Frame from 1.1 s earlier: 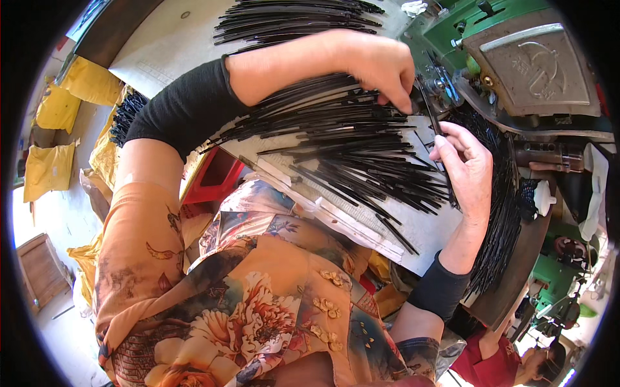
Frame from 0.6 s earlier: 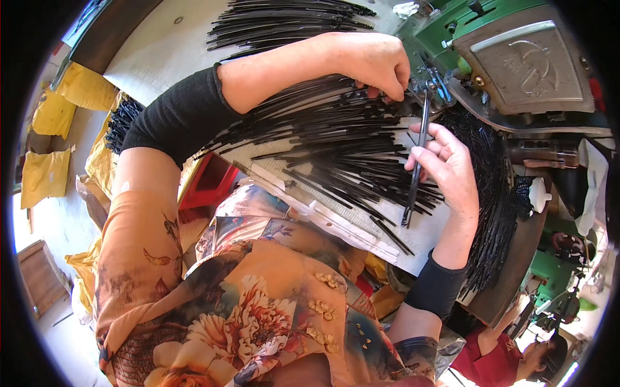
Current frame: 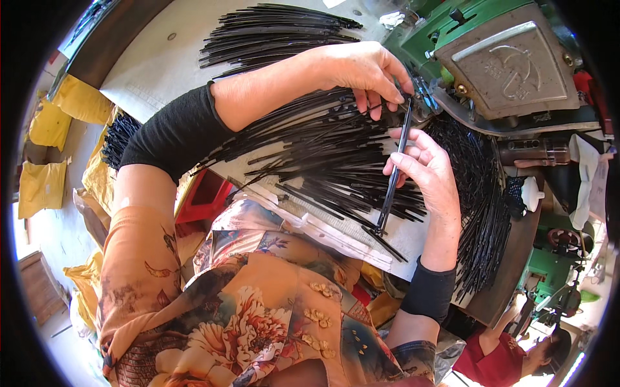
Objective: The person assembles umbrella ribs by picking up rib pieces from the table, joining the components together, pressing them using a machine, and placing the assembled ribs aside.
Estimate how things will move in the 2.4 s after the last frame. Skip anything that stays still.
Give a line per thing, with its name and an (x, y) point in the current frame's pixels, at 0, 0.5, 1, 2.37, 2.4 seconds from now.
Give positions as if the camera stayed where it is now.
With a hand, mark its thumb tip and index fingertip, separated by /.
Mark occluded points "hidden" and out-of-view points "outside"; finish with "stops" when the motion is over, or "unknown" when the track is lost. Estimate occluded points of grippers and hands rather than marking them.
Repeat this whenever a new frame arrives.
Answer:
left hand: (401, 100)/(405, 94) (410, 99)/(415, 93) (417, 98)/(412, 94) (419, 98)/(412, 106) (419, 98)/(412, 105)
right hand: (397, 154)/(393, 135) (401, 145)/(396, 127) (399, 139)/(394, 126) (415, 122)/(409, 116) (415, 121)/(409, 116)

